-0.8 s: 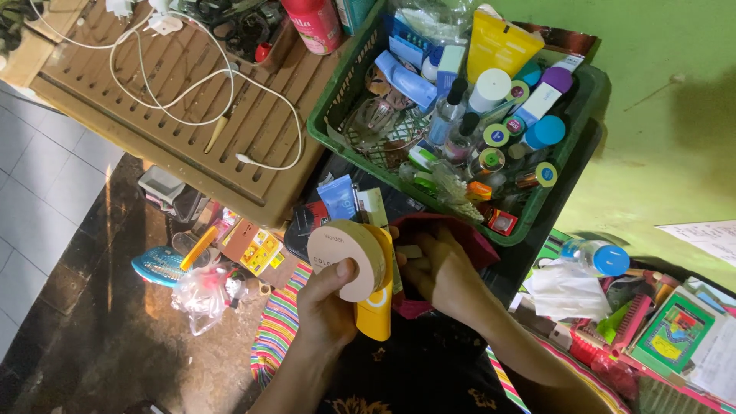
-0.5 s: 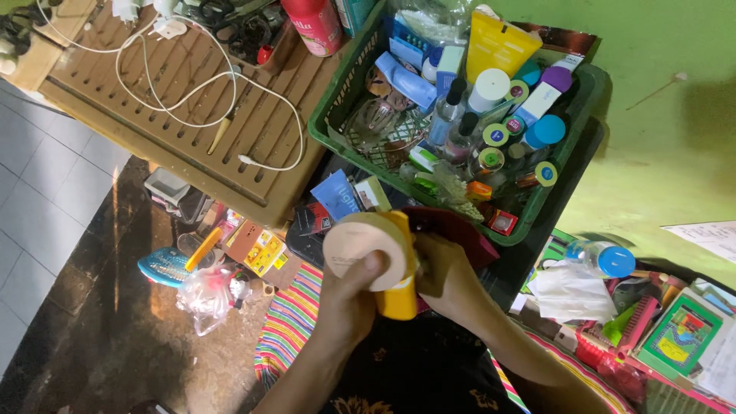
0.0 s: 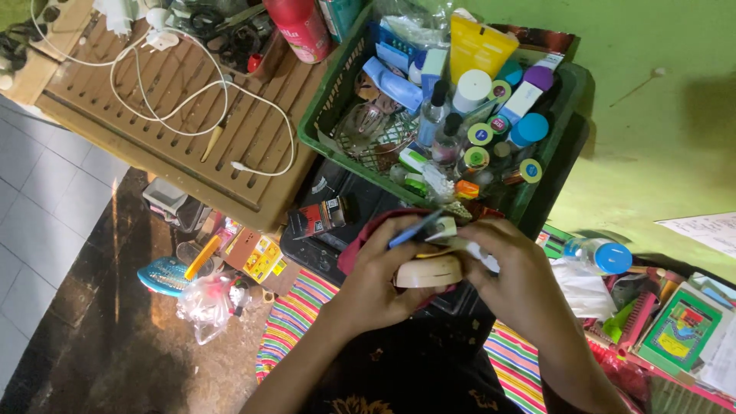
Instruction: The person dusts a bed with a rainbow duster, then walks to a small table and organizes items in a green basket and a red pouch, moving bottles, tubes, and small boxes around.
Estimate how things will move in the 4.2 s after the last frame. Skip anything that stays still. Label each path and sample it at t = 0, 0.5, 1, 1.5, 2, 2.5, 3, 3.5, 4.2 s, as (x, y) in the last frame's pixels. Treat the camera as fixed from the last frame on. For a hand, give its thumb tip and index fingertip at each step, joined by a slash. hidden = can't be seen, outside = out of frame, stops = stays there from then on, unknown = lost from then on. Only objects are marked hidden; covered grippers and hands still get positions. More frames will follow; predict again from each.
red fabric pouch: (397, 247) (391, 254) (393, 260) (394, 271) (392, 275) (397, 274) (395, 278) (366, 277) (386, 72)
bunch of cosmetics (round beige compact, yellow and blue tubes, small boxes): (430, 255) (391, 275) (386, 265) (374, 280) (379, 285) (381, 292) (388, 286) (356, 292) (367, 80)
left hand: (438, 289)/(435, 249) (408, 311)/(395, 271) (367, 258)/(336, 230) (351, 247)/(364, 243) (350, 256)/(359, 247) (369, 283)/(366, 242) (356, 268)/(366, 245) (308, 252)/(328, 239) (327, 12)/(348, 3)
right hand: (465, 267)/(459, 231) (403, 276)/(399, 245) (417, 263)/(409, 227) (390, 279)/(393, 270) (399, 263)/(397, 246) (389, 277)/(379, 261) (466, 266)/(484, 247) (435, 270)/(434, 272) (428, 108)/(434, 89)

